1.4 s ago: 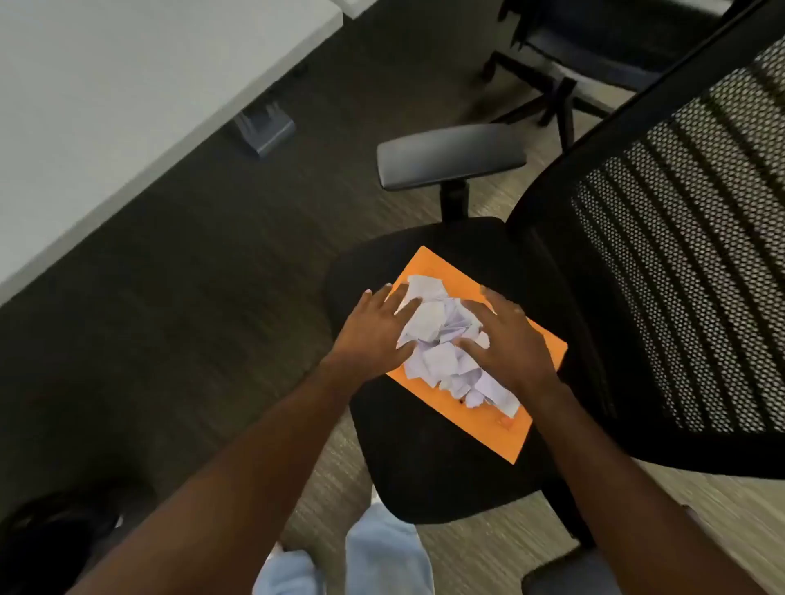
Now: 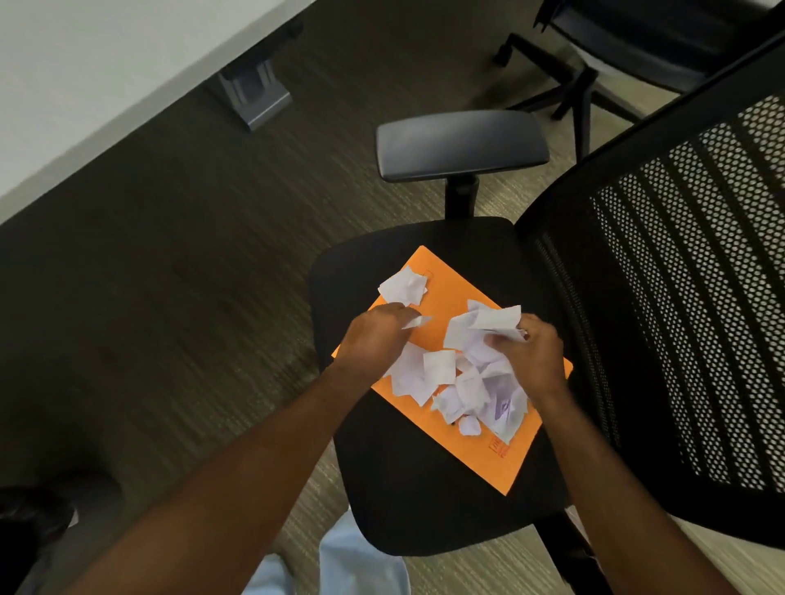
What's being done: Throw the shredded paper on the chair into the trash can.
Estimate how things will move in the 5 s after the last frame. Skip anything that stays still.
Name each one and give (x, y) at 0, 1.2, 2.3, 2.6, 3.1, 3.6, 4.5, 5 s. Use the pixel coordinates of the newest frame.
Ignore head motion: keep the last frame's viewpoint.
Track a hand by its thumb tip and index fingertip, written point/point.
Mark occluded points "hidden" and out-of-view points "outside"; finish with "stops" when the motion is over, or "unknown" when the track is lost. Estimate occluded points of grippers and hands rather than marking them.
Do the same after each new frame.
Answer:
bunch of white paper scraps: (415, 324) (219, 344) outside outside hidden hidden hidden hidden
bunch of white paper scraps: (488, 326) (346, 335) outside outside hidden hidden hidden hidden
bunch of white paper scraps: hidden hidden hidden hidden hidden (309, 422) (436, 370) (448, 378)
bunch of white paper scraps: hidden hidden hidden hidden hidden (351, 468) (481, 404) (488, 384)
left hand: (407, 323)/(416, 309) (205, 336)/(203, 327) outside outside outside (84, 467)/(70, 426) (450, 417)/(456, 354) (425, 379)/(441, 364)
right hand: (486, 337)/(491, 323) (334, 343)/(327, 333) outside outside outside (132, 446)/(143, 415) (449, 423)/(498, 355) (478, 399)/(487, 370)

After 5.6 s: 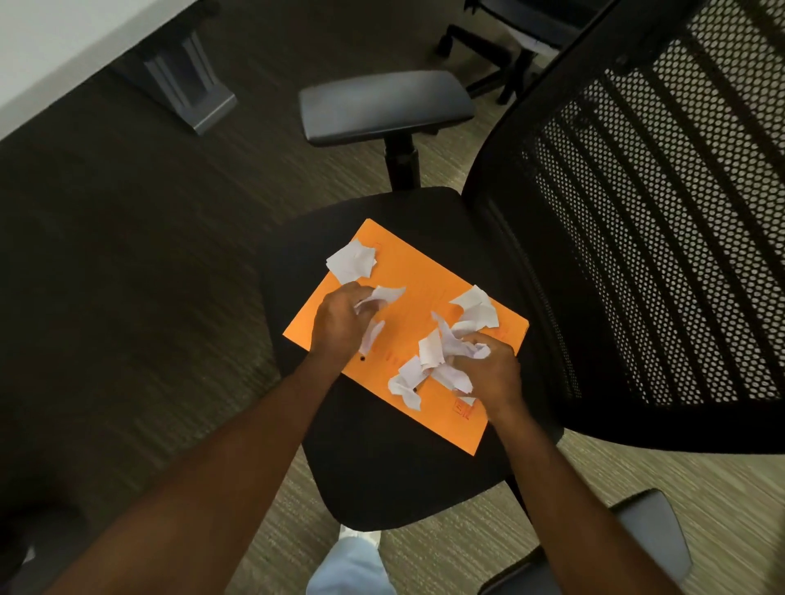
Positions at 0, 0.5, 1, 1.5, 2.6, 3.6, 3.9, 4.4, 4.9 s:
bunch of white paper scraps: (380, 299) (328, 296) (159, 313) outside outside hidden hidden hidden hidden
bunch of white paper scraps: (455, 352) (477, 355) (290, 359) outside outside hidden hidden hidden hidden
bunch of white paper scraps: (352, 261) (352, 261) (352, 261) (352, 261) (352, 261) (352, 261) (352, 261) (352, 261) (370, 289)
bunch of white paper scraps: hidden hidden hidden hidden hidden (438, 369) (438, 369) (438, 369) (420, 369)
left hand: (379, 300)/(380, 296) (351, 284)/(341, 285) (204, 307)/(182, 309) outside outside (11, 464)/outside (248, 370)/(241, 308) (397, 304)/(378, 252) (381, 367)/(387, 305)
right hand: (444, 354)/(451, 343) (456, 347)/(467, 324) (309, 335)/(314, 312) outside outside (99, 402)/(98, 347) (366, 320)/(366, 284) (445, 331)/(455, 296) (382, 407)/(423, 336)

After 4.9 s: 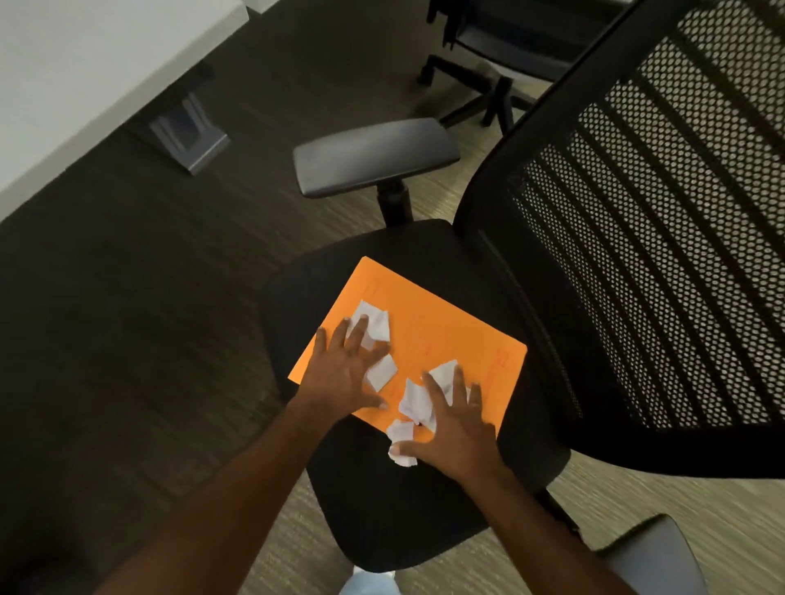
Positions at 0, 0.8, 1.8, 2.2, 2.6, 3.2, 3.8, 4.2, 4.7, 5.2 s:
bunch of white paper scraps: (370, 324) (384, 340) (382, 350) (386, 362) (381, 344) (387, 376) (397, 391) (400, 396) (391, 388) (355, 359)
bunch of white paper scraps: (424, 400) (409, 420) (422, 426) (434, 424) (436, 408) (426, 413) (431, 416) (427, 419) (428, 413) (405, 415)
left hand: (386, 403)/(388, 340) (369, 356)/(381, 347) (381, 378)/(393, 322) (374, 366)/(383, 339) (369, 351)/(375, 336) (367, 385)/(376, 377) (376, 398)/(386, 368) (373, 393)/(387, 362) (375, 392)/(375, 368) (361, 376)/(343, 363)
right hand: (390, 445)/(426, 370) (416, 423)/(403, 399) (412, 451)/(415, 399) (439, 417)/(430, 400) (456, 399)/(438, 388) (433, 403)/(423, 394) (422, 439)/(418, 392) (425, 445)/(419, 390) (425, 416)/(426, 401) (422, 418)/(406, 414)

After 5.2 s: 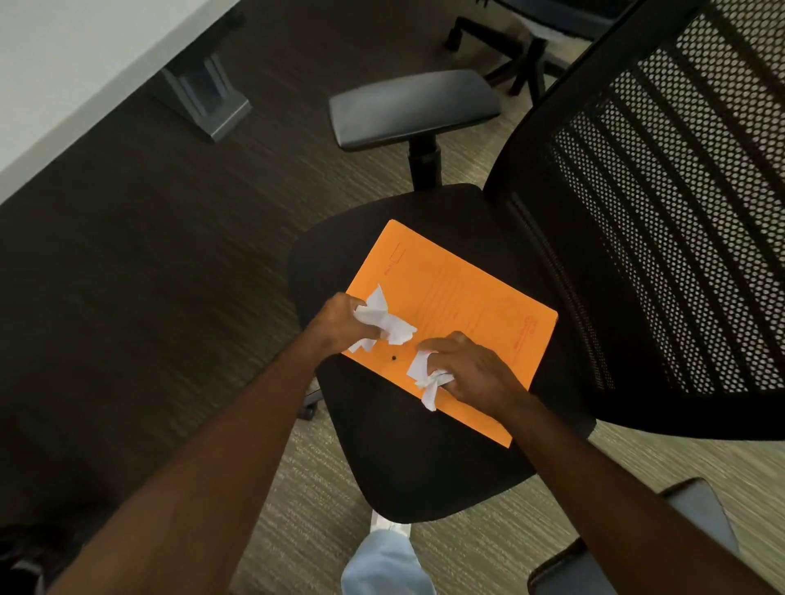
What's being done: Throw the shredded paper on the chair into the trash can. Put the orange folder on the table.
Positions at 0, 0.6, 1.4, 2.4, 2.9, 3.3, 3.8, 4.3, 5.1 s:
bunch of white paper scraps: (381, 321) (327, 317) outside outside hidden hidden hidden hidden hidden
bunch of white paper scraps: (429, 379) (430, 347) outside outside hidden hidden hidden hidden hidden
orange folder: (442, 329) (442, 329) (442, 329) (442, 329) (442, 329) (442, 329) (442, 329) (442, 329) (416, 337)
left hand: (389, 336)/(371, 323) (342, 333)/(330, 321) outside outside outside outside (306, 395)/(303, 397) (395, 373)/(376, 376) (344, 343)/(339, 326)
right hand: (448, 380)/(433, 375) (427, 354)/(426, 343) outside outside outside outside (297, 291)/(317, 233) (466, 293)/(486, 255) (478, 323)/(475, 323)

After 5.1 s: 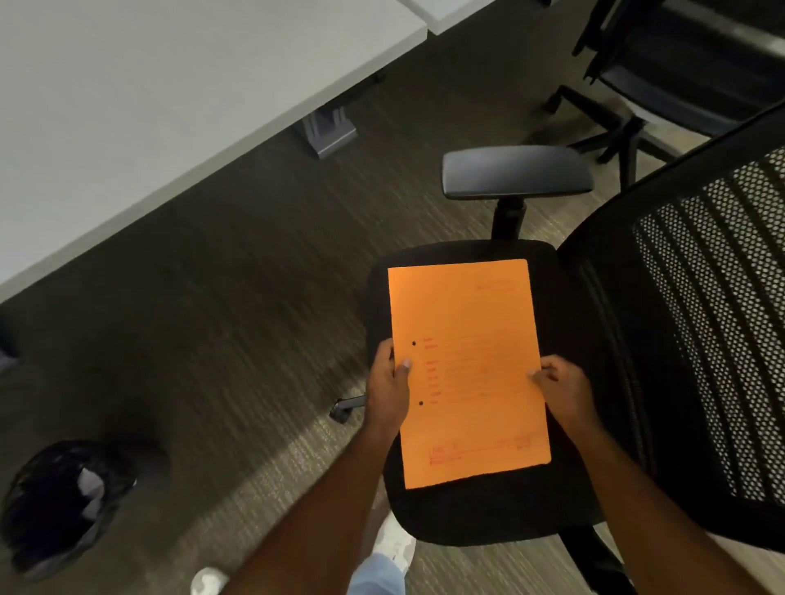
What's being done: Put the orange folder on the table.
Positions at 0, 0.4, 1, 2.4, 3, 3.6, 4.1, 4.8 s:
orange folder: (469, 371) (390, 348) outside outside outside outside outside outside
left hand: (407, 359)/(405, 344) (307, 336)/(306, 328) outside unknown
right hand: (530, 372)/(527, 372) (465, 353)/(461, 351) (104, 238)/(71, 229) outside outside outside outside outside

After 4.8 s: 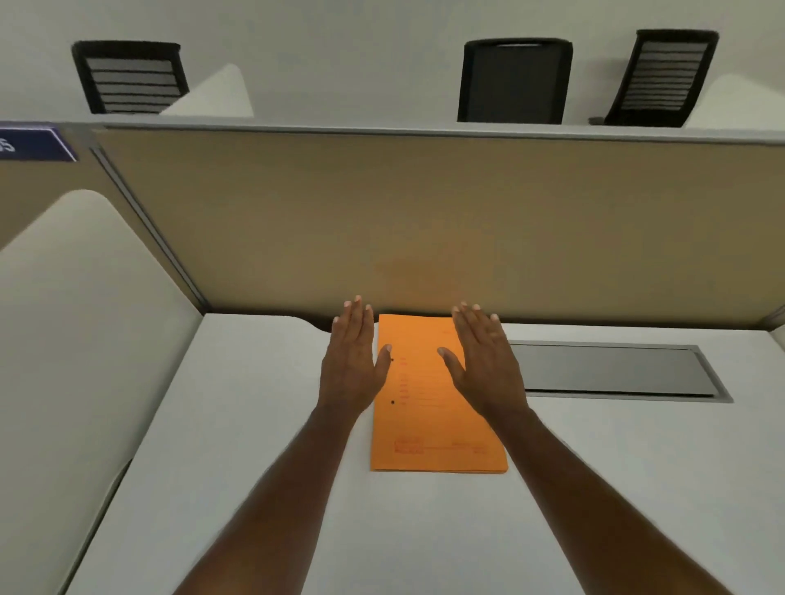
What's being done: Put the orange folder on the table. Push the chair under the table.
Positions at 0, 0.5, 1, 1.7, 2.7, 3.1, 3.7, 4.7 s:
left hand: (382, 345)/(362, 310) (332, 464)/(297, 384) outside unknown
right hand: (443, 348)/(460, 311) (420, 465)/(469, 389) outside unknown

